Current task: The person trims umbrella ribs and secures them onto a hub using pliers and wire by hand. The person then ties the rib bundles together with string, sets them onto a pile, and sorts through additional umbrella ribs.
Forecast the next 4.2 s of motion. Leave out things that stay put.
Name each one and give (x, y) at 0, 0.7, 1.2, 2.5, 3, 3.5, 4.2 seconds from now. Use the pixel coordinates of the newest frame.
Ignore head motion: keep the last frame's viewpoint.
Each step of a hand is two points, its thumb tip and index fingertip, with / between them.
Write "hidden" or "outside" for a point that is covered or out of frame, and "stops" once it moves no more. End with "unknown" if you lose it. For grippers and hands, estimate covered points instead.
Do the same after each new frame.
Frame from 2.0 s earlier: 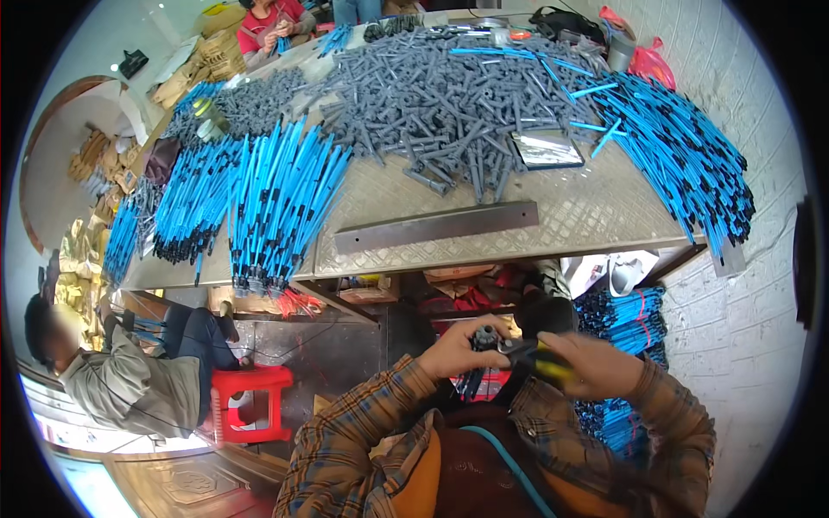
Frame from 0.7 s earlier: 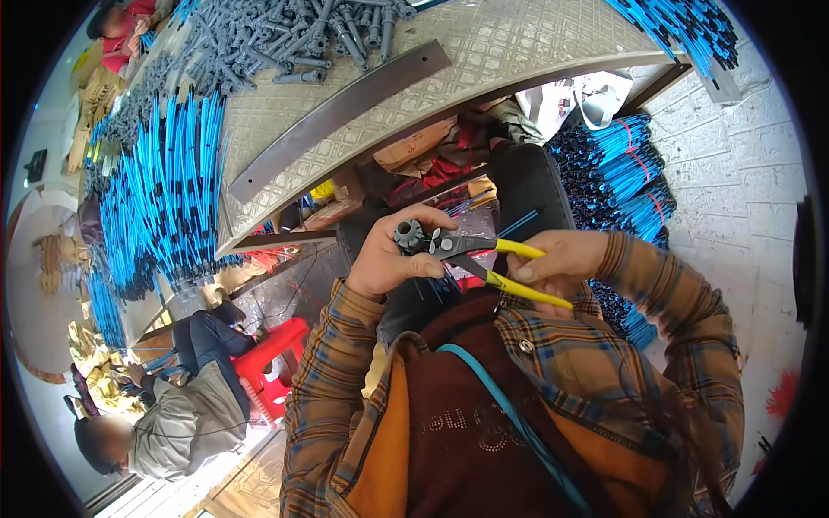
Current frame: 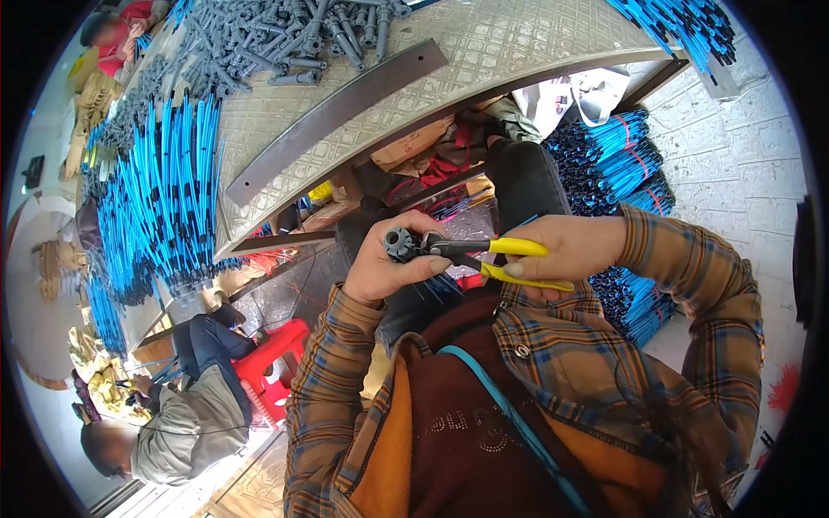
yellow-handled pliers: (492, 258) (476, 220) (596, 30) (582, 27) stops
bundle of blue umbrella ribs: (427, 269) (422, 262) (382, 250) (438, 323) (433, 348) (414, 317) (411, 328)
left hand: (447, 269)/(445, 238) (433, 241)/(425, 197) (373, 220)/(364, 192) (348, 283)/(380, 279) (421, 332)/(432, 330) (383, 302)/(388, 308) (398, 307)/(402, 310)
right hand: (513, 273)/(512, 276) (500, 248)/(493, 224) (610, 52)/(606, 32) (470, 330)/(436, 305) (462, 360)/(412, 324) (450, 330)/(414, 262) (425, 341)/(405, 311)

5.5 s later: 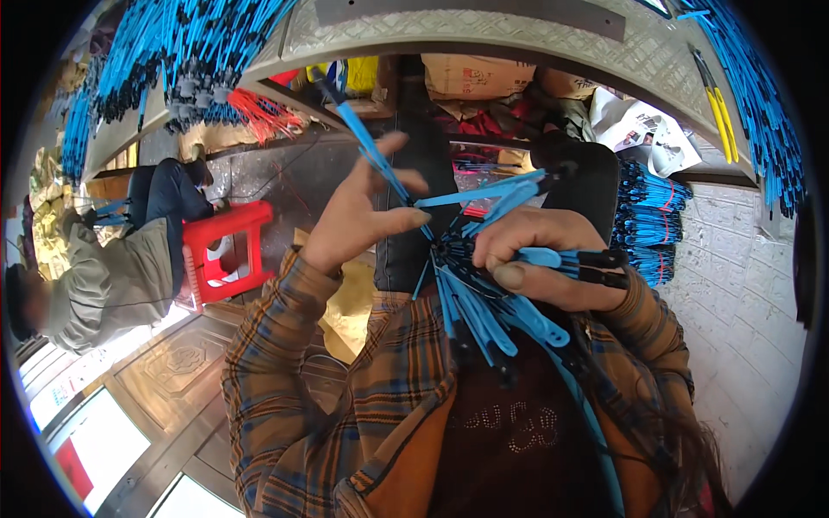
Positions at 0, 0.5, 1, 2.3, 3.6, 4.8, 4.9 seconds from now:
bundle of blue umbrella ribs: (482, 265) (479, 266) (500, 282) (479, 296) (462, 309) (453, 272) (456, 262)
left hand: (416, 210)/(402, 162) (432, 231)/(430, 212) (478, 281)/(476, 259) (463, 309)/(462, 290) (441, 320)/(448, 297) (439, 243)/(428, 237) (440, 241)/(431, 233)
right hand: (504, 282)/(497, 266) (523, 323)/(513, 293) (513, 290)/(507, 266) (509, 313)/(494, 294) (493, 342)/(482, 287) (471, 258)/(462, 238) (473, 250)/(465, 234)

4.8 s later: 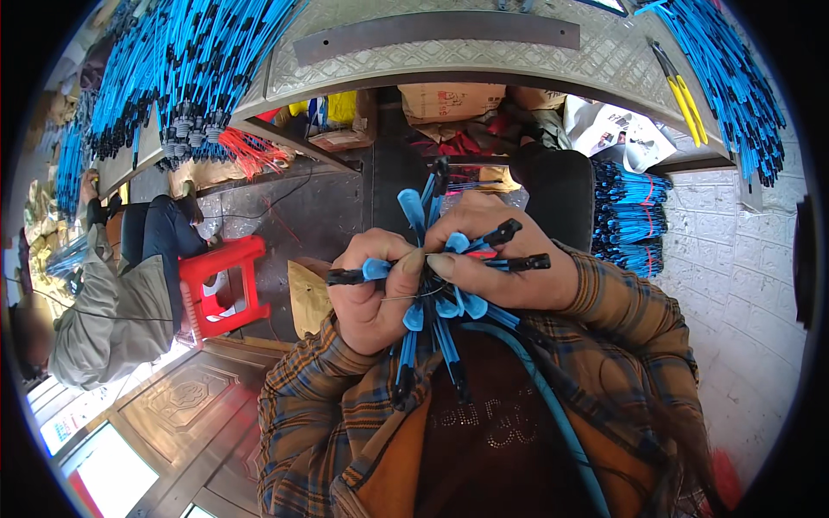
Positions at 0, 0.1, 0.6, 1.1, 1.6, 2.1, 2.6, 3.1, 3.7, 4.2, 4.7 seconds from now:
bundle of blue umbrella ribs: (435, 285) (438, 276) (434, 277) (439, 284) (448, 292) (449, 292) (444, 286) (431, 266) (431, 259) (439, 255) (440, 264)
left hand: (420, 260)/(410, 255) (421, 258)/(412, 251) (414, 280)/(411, 262) (422, 294)/(417, 271) (431, 307)/(427, 267) (433, 300)/(425, 262) (438, 288)/(437, 271) (417, 252)/(411, 249) (402, 230)/(395, 233) (420, 254)/(412, 239) (425, 261)/(415, 217)
right hand: (451, 270)/(441, 253) (452, 263)/(443, 250) (451, 262)/(443, 251) (457, 276)/(444, 264) (469, 290)/(453, 277) (465, 298)/(457, 274) (464, 294)/(462, 266) (462, 289)/(441, 244) (433, 258)/(431, 236) (454, 244)/(439, 230) (454, 268)/(437, 250)

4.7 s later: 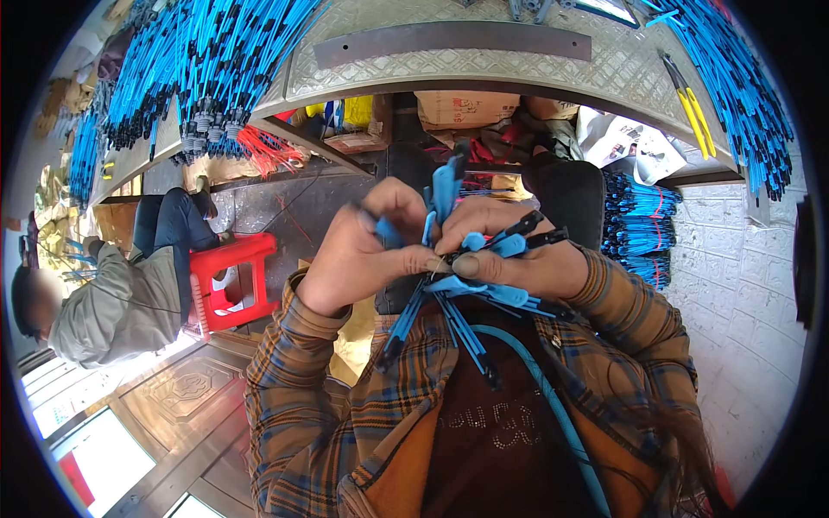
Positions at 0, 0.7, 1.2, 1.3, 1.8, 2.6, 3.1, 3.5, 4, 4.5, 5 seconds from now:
bundle of blue umbrella ribs: (449, 264) (444, 253) (463, 287) (456, 281) (439, 280) (468, 290) (458, 284) (461, 265) (463, 265) (457, 284) (457, 274)
gray plastic umbrella hub: hidden hidden hidden hidden hidden hidden hidden hidden outside (454, 204) (461, 248)
left hand: (435, 261)/(428, 218) (417, 228)/(435, 245) (444, 257)/(447, 280) (444, 257)/(444, 281) (432, 243)/(436, 265) (472, 266)/(479, 285) (451, 248)/(461, 251) (471, 83)/(478, 74) outside (441, 216)/(454, 190) (451, 248)/(471, 233)
right hand: (463, 269)/(448, 251) (446, 254)/(439, 221) (549, 160)/(488, 156) (514, 190)/(458, 194) (508, 339)/(455, 228) (469, 310)/(454, 286) (460, 296)/(446, 279) (470, 270)/(447, 254) (471, 272)/(467, 264) (469, 286)/(447, 267) (462, 288)/(440, 266)

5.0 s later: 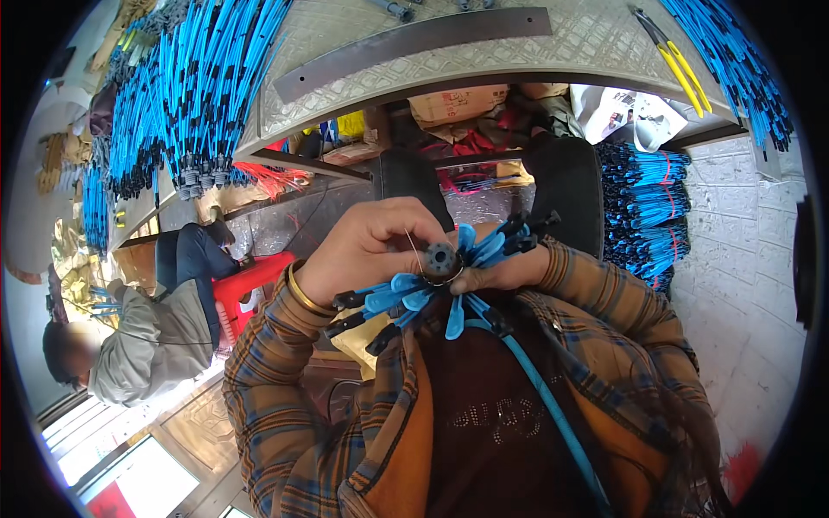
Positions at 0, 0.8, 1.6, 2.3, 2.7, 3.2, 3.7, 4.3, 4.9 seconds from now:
bundle of blue umbrella ribs: (443, 282) (442, 282) (434, 276) (447, 267) (450, 284) (460, 302) (486, 288) stops
gray plastic umbrella hub: (439, 258) (440, 266) (430, 264) (437, 258) (437, 279) (442, 293) (468, 287) (490, 284) (482, 286)
left hand: (430, 259)/(447, 242) (427, 269)/(435, 255) (412, 269)/(428, 255) (432, 289)/(444, 249) (437, 297)/(440, 255) (444, 313)/(440, 279) (457, 303)/(455, 270) (465, 314)/(465, 285) (467, 316)/(486, 234)
right hand: (452, 294)/(431, 273) (447, 294)/(440, 272) (445, 287)/(444, 264) (447, 273)/(435, 253) (447, 288)/(439, 269) (460, 283)/(450, 272) (471, 284)/(462, 264) (478, 294)/(453, 268) (461, 300)/(443, 276)

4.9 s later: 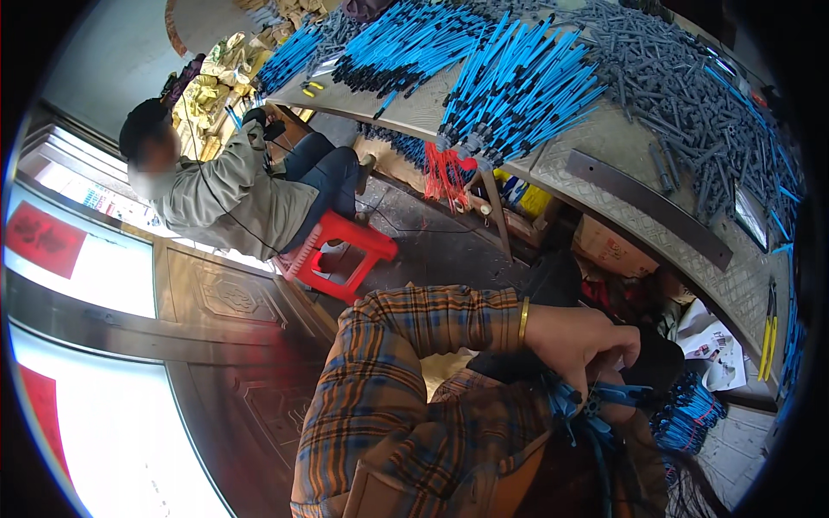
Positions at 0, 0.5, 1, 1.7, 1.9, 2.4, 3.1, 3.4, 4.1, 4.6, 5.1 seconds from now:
bundle of blue umbrella ribs: (593, 401) (600, 395) (632, 296) (631, 295) (636, 296) (616, 297) (613, 320) (599, 311) (597, 329) (617, 332) (617, 319)
gray plastic umbrella hub: (592, 394) hidden hidden hidden hidden hidden hidden hidden (593, 329) hidden hidden
left hand: (574, 406)/(623, 364) (580, 396)/(631, 356) (624, 349)/(633, 286) (624, 321)/(632, 280) (628, 321)/(637, 286) (610, 320)/(624, 294) (613, 344)/(622, 317) (606, 334)/(609, 316) (596, 347)/(607, 326) (612, 353)/(622, 330) (621, 341)/(618, 324)
right hand: (567, 394)/(566, 370) (574, 394)/(578, 365) (604, 316)/(615, 298) (594, 322)/(610, 307) (594, 323)/(613, 311) (600, 344)/(604, 317) (606, 335)/(608, 325) (593, 331)/(598, 324) (609, 356)/(612, 333) (623, 355)/(628, 344) (768, 329)/(778, 328)

